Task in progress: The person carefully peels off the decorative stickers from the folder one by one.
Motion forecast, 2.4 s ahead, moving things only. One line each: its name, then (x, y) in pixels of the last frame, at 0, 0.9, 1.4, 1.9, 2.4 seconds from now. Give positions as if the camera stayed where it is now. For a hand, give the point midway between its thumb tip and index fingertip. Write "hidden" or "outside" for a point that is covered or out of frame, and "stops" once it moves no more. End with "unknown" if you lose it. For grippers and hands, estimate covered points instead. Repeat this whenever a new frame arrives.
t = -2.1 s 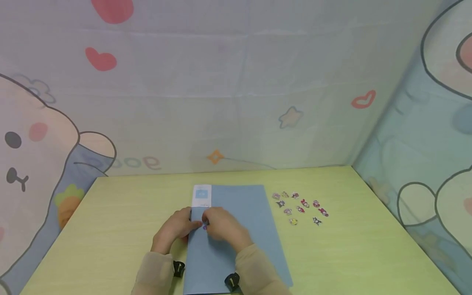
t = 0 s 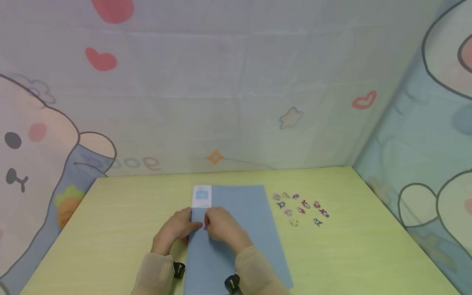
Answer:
purple star-shaped cartoon sticker: (206, 225) (265, 202) (301, 209) (305, 219) hidden
right hand: (217, 220) (268, 198) (302, 203) (306, 213) unknown

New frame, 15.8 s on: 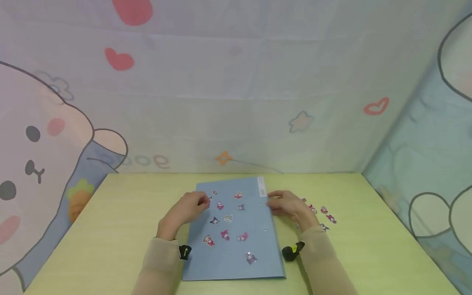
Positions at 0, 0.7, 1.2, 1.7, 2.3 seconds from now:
left hand: (216, 201) (179, 214) (179, 213) (174, 211) unknown

